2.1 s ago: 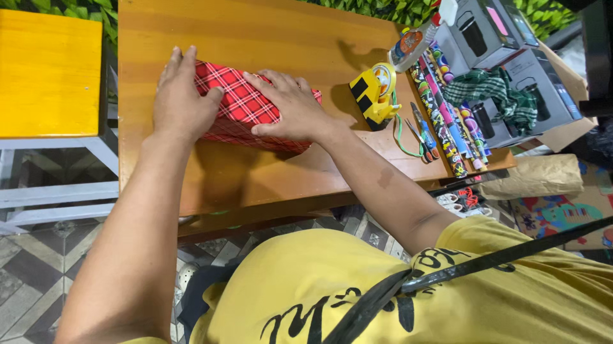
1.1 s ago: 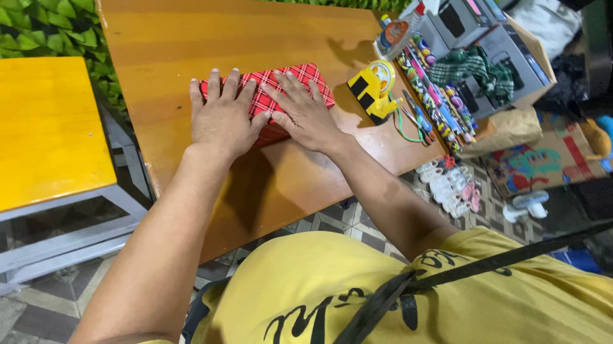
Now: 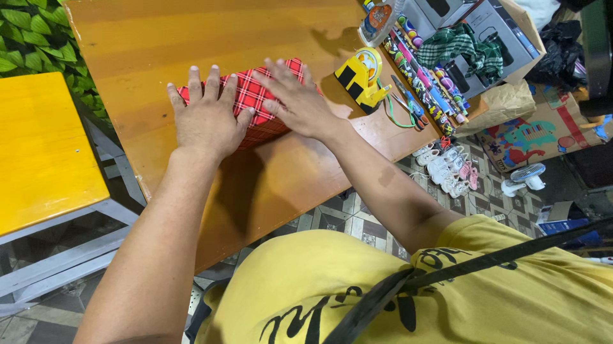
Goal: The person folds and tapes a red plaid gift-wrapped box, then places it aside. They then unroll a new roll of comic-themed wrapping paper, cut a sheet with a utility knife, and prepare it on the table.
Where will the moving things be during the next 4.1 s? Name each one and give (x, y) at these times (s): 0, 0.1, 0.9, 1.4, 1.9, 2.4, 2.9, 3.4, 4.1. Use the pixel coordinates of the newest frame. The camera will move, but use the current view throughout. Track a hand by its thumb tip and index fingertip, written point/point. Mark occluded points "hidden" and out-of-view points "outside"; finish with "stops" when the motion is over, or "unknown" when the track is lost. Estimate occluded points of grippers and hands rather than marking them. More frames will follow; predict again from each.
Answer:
red plaid gift-wrapped box: (245, 103) (245, 103) (264, 105) (287, 97) (272, 96) (227, 113) (220, 118) (270, 116) (296, 95)
left hand: (251, 111)/(231, 75) (251, 111)/(230, 75) (238, 90)/(184, 63) (243, 77)/(223, 62) (277, 106)/(252, 70) (219, 99)/(199, 84) (222, 105)/(194, 89) (274, 104)/(257, 83) (203, 63)/(186, 57)
right hand: (263, 107)/(254, 76) (263, 106)/(259, 72) (286, 98)/(280, 68) (347, 79)/(338, 65) (289, 97)/(283, 70) (247, 119)/(242, 69) (239, 118)/(229, 71) (301, 102)/(318, 65) (355, 87)/(370, 71)

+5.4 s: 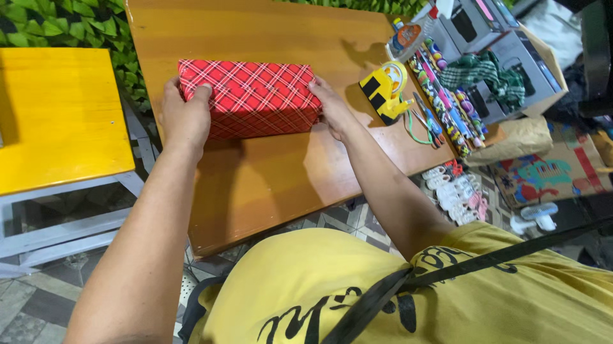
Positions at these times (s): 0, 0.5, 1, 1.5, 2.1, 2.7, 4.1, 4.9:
red plaid gift-wrapped box: (249, 97) (163, 94) (62, 48) (66, 46) (76, 56) (52, 69) hidden hidden
yellow tape dispenser: (386, 93) (386, 93) (386, 93) (386, 93) (386, 93) (386, 93) (386, 93) (351, 57)
left hand: (208, 90)/(177, 76) (117, 103)/(75, 83) (26, 99)/outside (74, 98)/(33, 69) (95, 111)/(67, 78) (212, 104)/(198, 74) (314, 112)/(311, 94) (331, 70)/(319, 38)
right hand: (312, 83)/(307, 74) (240, 74)/(240, 57) (169, 15)/outside (133, 97)/(135, 56) (145, 94)/(136, 62) (223, 98)/(230, 60) (387, 119)/(418, 107) (350, 92)/(360, 70)

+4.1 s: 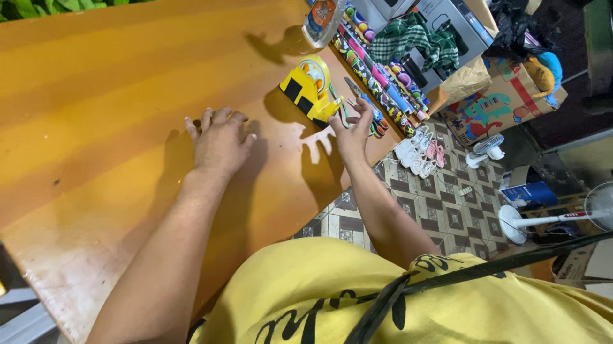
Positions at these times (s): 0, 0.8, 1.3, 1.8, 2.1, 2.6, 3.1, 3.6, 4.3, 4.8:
yellow tape dispenser: (309, 91) (271, 73) (236, 56) (216, 38) (220, 27) stops
comic-print wrapping paper roll: (373, 84) (373, 84) (373, 84) (373, 84) (373, 84) (373, 84) (373, 84) (373, 84) (366, 47) (381, 41)
left hand: (251, 140)/(243, 119) (255, 90)/(231, 59) (237, 88)/(207, 49) (107, 90)/(35, 45) (38, 114)/outside (76, 84)/outside (207, 29)/outside (318, 31)/(312, 19) (341, 70)/(335, 59) (351, 62)/(336, 48)
right hand: (332, 119)/(358, 100) (285, 105)/(288, 78) (251, 83)/(261, 61) (226, 82)/(237, 35) (211, 97)/(204, 50) (223, 96)/(232, 35) (288, 65)/(307, 5) (351, 56)/(351, 34) (367, 54)/(372, 39) (354, 68)/(361, 46)

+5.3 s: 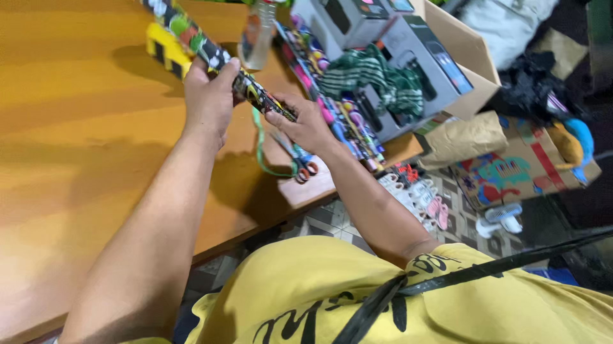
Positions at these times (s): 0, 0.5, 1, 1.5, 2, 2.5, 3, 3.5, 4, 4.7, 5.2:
comic-print wrapping paper roll: (222, 65) (98, 125) (109, 153) (123, 157) (58, 165) (23, 154) (19, 177) (19, 178) (7, 188) (32, 181) (43, 186)
blue utility knife: (301, 153) (301, 153) (298, 113) (284, 113) (239, 102) (159, 119) (122, 137) (87, 164) (54, 174) (19, 192) (16, 193)
left hand: (231, 63)/(225, 60) (159, 137)/(146, 110) (141, 145)/(135, 129) (152, 152)/(145, 135) (85, 161)/(76, 143) (49, 160)/(34, 161) (51, 162)/(41, 155) (43, 160)/(43, 153) (32, 190)/(17, 174) (40, 178)/(43, 174) (56, 184)/(48, 185)
right hand: (263, 113)/(267, 90) (215, 142)/(211, 117) (288, 117)/(304, 96) (286, 116)/(295, 97) (248, 95)/(254, 80) (182, 113)/(191, 93) (165, 130)/(156, 122) (135, 150)/(133, 146) (117, 160)/(117, 154) (108, 169)/(106, 164) (118, 169)/(116, 162)

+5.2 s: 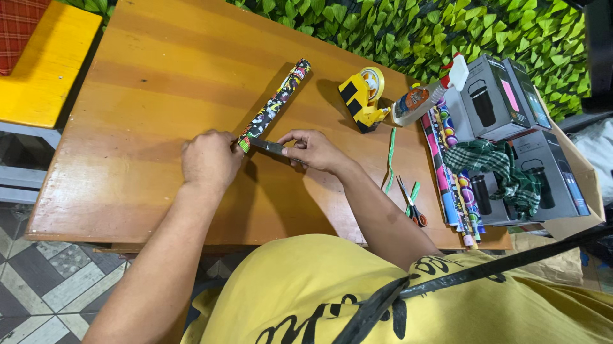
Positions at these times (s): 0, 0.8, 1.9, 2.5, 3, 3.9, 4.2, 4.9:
comic-print wrapping paper roll: (239, 145) (244, 146) (243, 144) (251, 134) (253, 133) (258, 124) (262, 116) (265, 116)
blue utility knife: (274, 149) (283, 145) (307, 124) (342, 135) (342, 135) (342, 135) (342, 135) (325, 122)
left hand: (241, 147)/(233, 146) (252, 156)/(240, 143) (228, 136)/(231, 122) (228, 123)/(234, 120) (209, 120)/(213, 114) (215, 120)/(212, 105) (301, 134)/(291, 135) (282, 154)/(289, 147)
right hand: (284, 153)/(279, 147) (287, 147)/(284, 143) (308, 133)/(311, 126) (251, 145)/(246, 129) (283, 129)/(284, 121) (301, 130)/(304, 111) (307, 128)/(304, 110) (328, 140)/(327, 110)

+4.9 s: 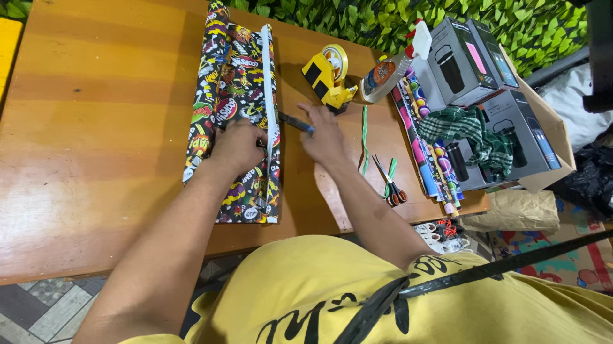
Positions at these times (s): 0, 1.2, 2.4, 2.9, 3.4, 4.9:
comic-print wrapping paper roll: (237, 117) (180, 103) (180, 107) (181, 109) (167, 111) (177, 106)
blue utility knife: (297, 123) (276, 126) (320, 125) (333, 132) (344, 138) (287, 108)
left hand: (260, 155)/(267, 145) (246, 128)/(237, 105) (244, 130)/(237, 98) (240, 139)/(248, 104) (244, 136)/(244, 102) (247, 128)/(253, 107)
right hand: (306, 133)/(301, 103) (286, 151)/(285, 134) (327, 143)/(323, 125) (298, 116)/(297, 103) (275, 121)/(277, 114) (292, 113)/(288, 102)

